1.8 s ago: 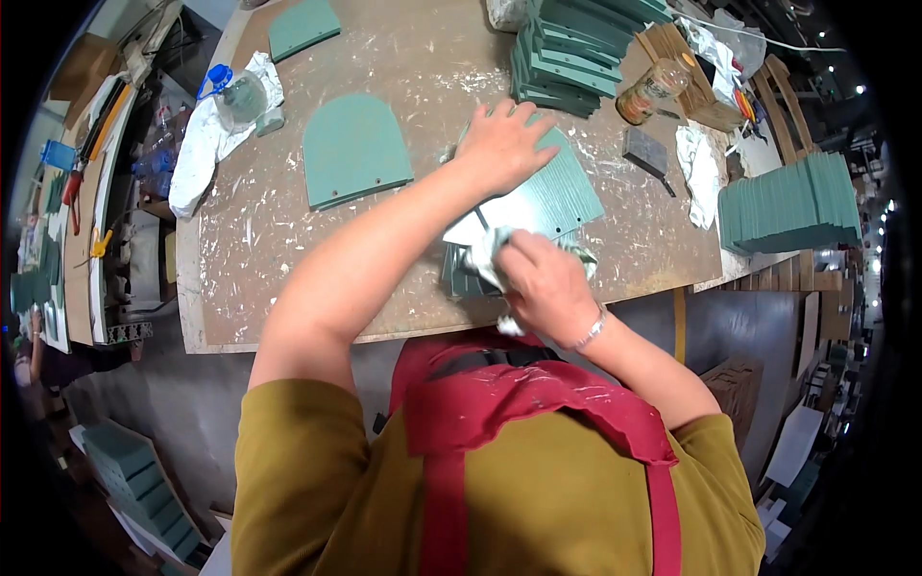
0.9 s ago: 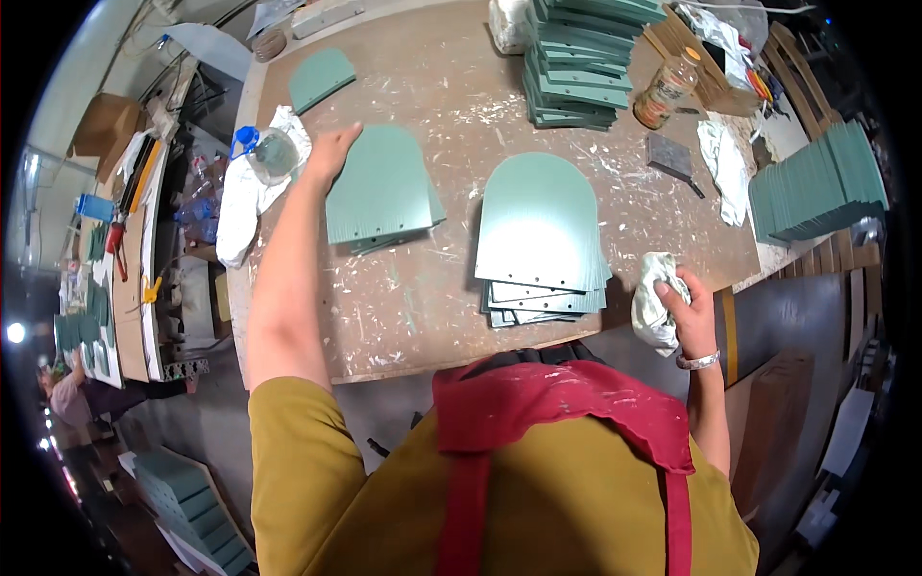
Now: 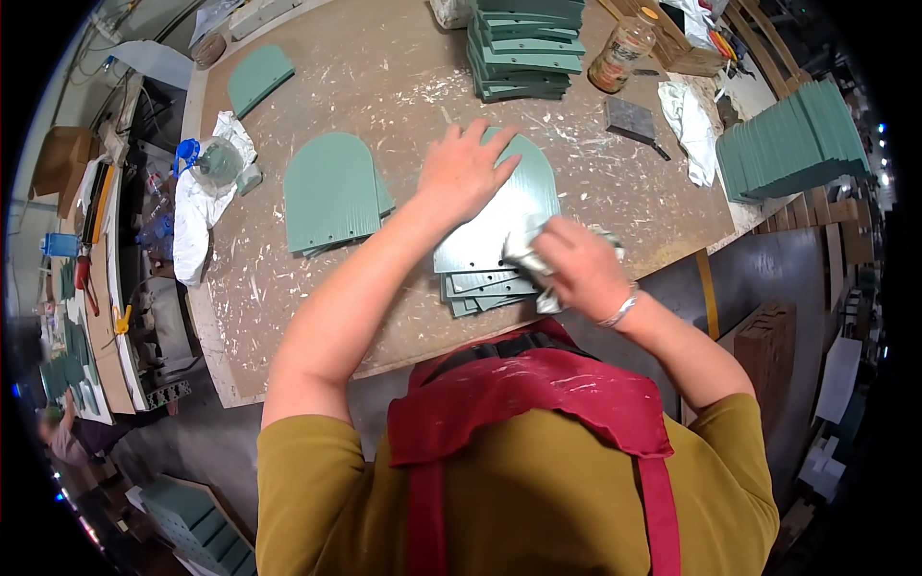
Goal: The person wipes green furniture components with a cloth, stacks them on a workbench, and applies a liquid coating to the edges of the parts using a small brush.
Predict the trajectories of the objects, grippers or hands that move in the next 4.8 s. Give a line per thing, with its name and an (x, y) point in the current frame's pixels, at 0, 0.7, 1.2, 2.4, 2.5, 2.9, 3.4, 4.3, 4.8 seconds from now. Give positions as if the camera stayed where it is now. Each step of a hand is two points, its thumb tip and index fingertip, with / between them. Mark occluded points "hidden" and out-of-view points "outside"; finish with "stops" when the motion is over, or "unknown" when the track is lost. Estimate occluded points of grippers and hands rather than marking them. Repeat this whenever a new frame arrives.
white wiping cloth: (533, 256) (537, 172) (439, 213) (531, 133) (554, 150) (558, 160) (389, 192) (615, 241) (448, 187)
green arched panel: (500, 209) (500, 209) (500, 209) (505, 208) (484, 209) (339, 205) (421, 285) (334, 181) (323, 183)
left hand: (512, 161)/(511, 128) (570, 248)/(579, 200) (590, 262)/(578, 227) (480, 189)/(436, 170) (438, 175)/(416, 164) (351, 162)/(396, 157) (424, 208)/(464, 198) (292, 152)/(272, 150) (580, 266)/(576, 209)
right hand: (541, 269)/(538, 256) (552, 165)/(536, 141) (450, 207)/(431, 201) (529, 130)/(526, 116) (550, 137)/(548, 122) (559, 156)/(557, 124) (409, 188)/(395, 163) (617, 231)/(615, 210) (452, 190)/(433, 186)

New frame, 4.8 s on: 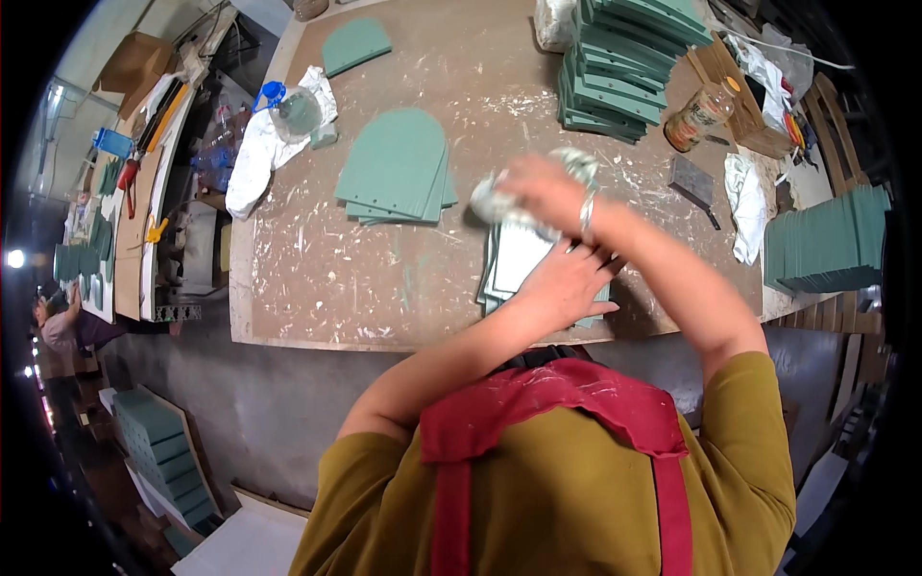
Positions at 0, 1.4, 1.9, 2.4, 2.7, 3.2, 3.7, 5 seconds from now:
white wiping cloth: (511, 199) (581, 256) (560, 186) (580, 223) (613, 250) (654, 178) (402, 251) (653, 283)
green arched panel: (536, 245) (536, 245) (536, 245) (536, 245) (563, 242) (580, 211) (356, 232) (400, 159)
left hand: (611, 306)/(622, 253) (560, 188)/(549, 163) (537, 178)/(543, 166) (557, 180)/(539, 173) (559, 181)/(552, 181) (580, 134)/(565, 134) (361, 119)/(399, 122) (389, 87)/(370, 104)
right hand: (514, 203)/(498, 194) (593, 270)/(584, 246) (568, 192)/(560, 162) (595, 235)/(587, 206) (630, 255)/(615, 225) (654, 156)/(653, 136) (463, 257)/(402, 236) (662, 285)/(657, 267)

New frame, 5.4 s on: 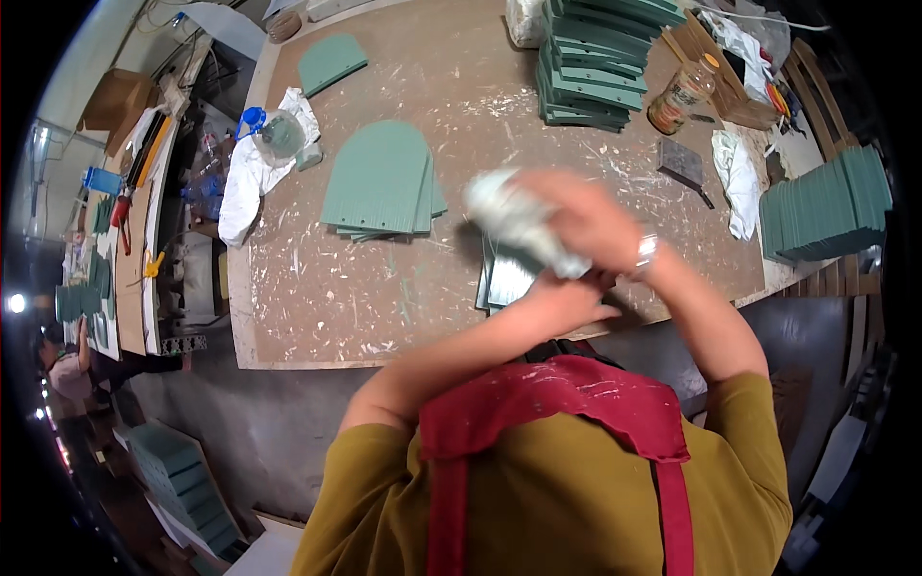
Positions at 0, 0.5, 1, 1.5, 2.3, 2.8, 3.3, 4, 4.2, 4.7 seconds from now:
white wiping cloth: (516, 219) (506, 261) (560, 171) (570, 231) (590, 229) (530, 204) (618, 209) (624, 190) (501, 232) (433, 223)
green arched panel: (526, 268) (526, 268) (526, 268) (526, 268) (526, 268) (526, 268) (544, 253) (434, 209) (433, 178) (433, 227)
left hand: (609, 310)/(617, 264) (598, 311)/(602, 272) (609, 303)/(617, 262) (553, 200)/(548, 182) (549, 200)/(546, 179) (577, 331)/(601, 285) (502, 275)/(473, 278) (461, 219)/(477, 231) (449, 200)/(487, 194) (491, 247)/(520, 249)
right hand: (546, 217)/(520, 186) (505, 259)/(483, 251) (562, 167)/(558, 156) (580, 237)/(574, 206) (597, 245)/(594, 216) (541, 213)/(526, 190) (623, 206)/(623, 184) (632, 188)/(630, 164) (540, 241)/(516, 194) (464, 234)/(452, 210)

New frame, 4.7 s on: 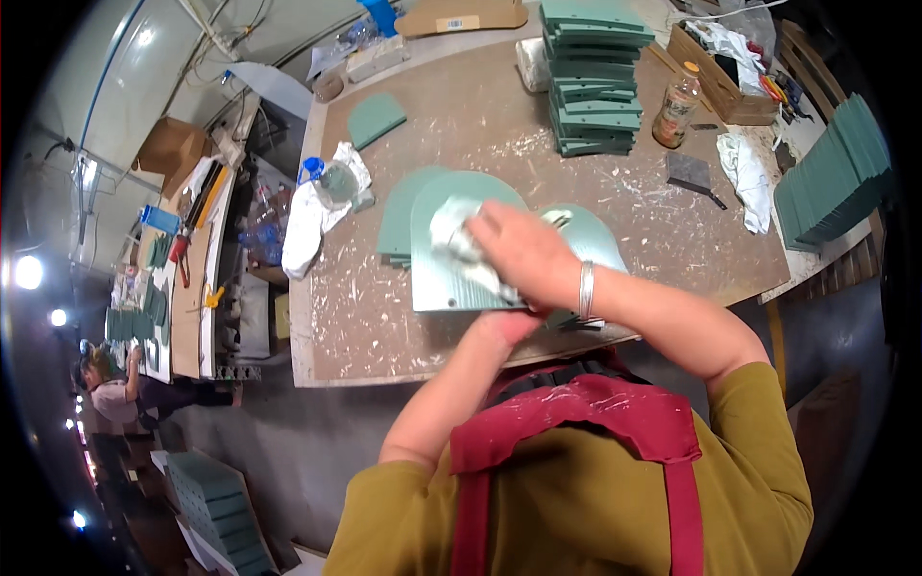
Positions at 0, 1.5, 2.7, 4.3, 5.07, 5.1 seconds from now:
white wiping cloth: (464, 242) (600, 298) (645, 196) (560, 302) (574, 302) (573, 303)
green arched panel: (464, 245) (423, 214) (419, 200) stops
left hand: (517, 263)/(540, 261) (392, 227)/(384, 239) (571, 302)/(573, 280) (562, 206)/(554, 210) (572, 205)/(563, 193) (576, 206)/(566, 193)
right hand: (490, 250)/(478, 231) (594, 285)/(584, 277) (647, 182)/(642, 174) (573, 326)/(546, 298) (620, 312)/(594, 287) (596, 323)/(566, 302)

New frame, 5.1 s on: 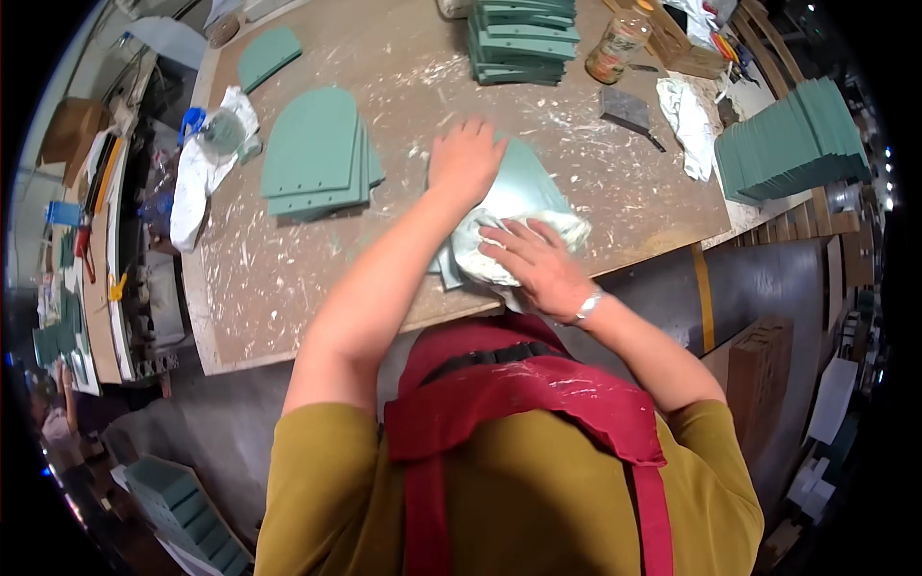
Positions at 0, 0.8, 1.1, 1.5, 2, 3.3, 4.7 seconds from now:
white wiping cloth: (497, 248) (555, 185) (474, 135) (540, 172) (398, 183) (337, 204) (610, 204)
green arched panel: (507, 197) (507, 197) (507, 197) (498, 206) (341, 201) (407, 241) (316, 141)
left hand: (498, 137)/(486, 123) (534, 268)/(537, 227) (533, 270)/(548, 237) (466, 230)/(430, 193) (382, 152)/(401, 137) (438, 180)/(486, 176) (277, 115)/(261, 117)
right hand: (524, 270)/(489, 247) (565, 178)/(565, 156) (471, 126)/(478, 119) (527, 167)/(534, 142) (418, 224)/(395, 143) (336, 219)/(337, 174) (615, 169)/(600, 173)

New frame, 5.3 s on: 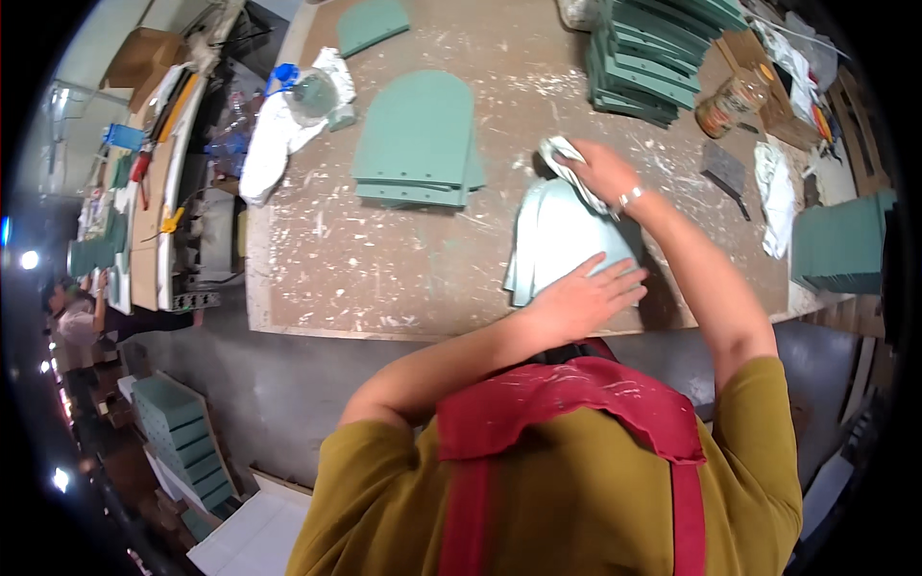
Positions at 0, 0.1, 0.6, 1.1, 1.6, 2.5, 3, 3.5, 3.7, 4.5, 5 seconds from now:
white wiping cloth: (571, 170) (559, 174) (601, 228) (678, 246) (662, 170) (552, 124) (667, 138) (561, 223) (597, 228) (518, 222) (585, 231)
green arched panel: (579, 242) (579, 242) (579, 242) (577, 226) (579, 147) (511, 208) (601, 202) (451, 93) (388, 32) (419, 123) (419, 123)
left hand: (606, 311)/(641, 288) (606, 306)/(641, 282) (563, 174)/(549, 143) (563, 166)/(551, 155) (522, 67)/(532, 75) (527, 125)/(573, 117) (481, 155)/(554, 161) (409, 111)/(393, 77) (378, 95)/(383, 37) (610, 318)/(618, 281) (535, 225)/(510, 182)
right hand: (560, 157)/(561, 152) (558, 166)/(558, 156) (617, 230)/(610, 194) (683, 242)/(692, 216) (656, 167)/(666, 142) (549, 114)/(563, 99) (666, 145)/(668, 120) (550, 221)/(550, 201) (593, 229)/(592, 208) (517, 235)/(502, 210) (603, 244)/(592, 216)

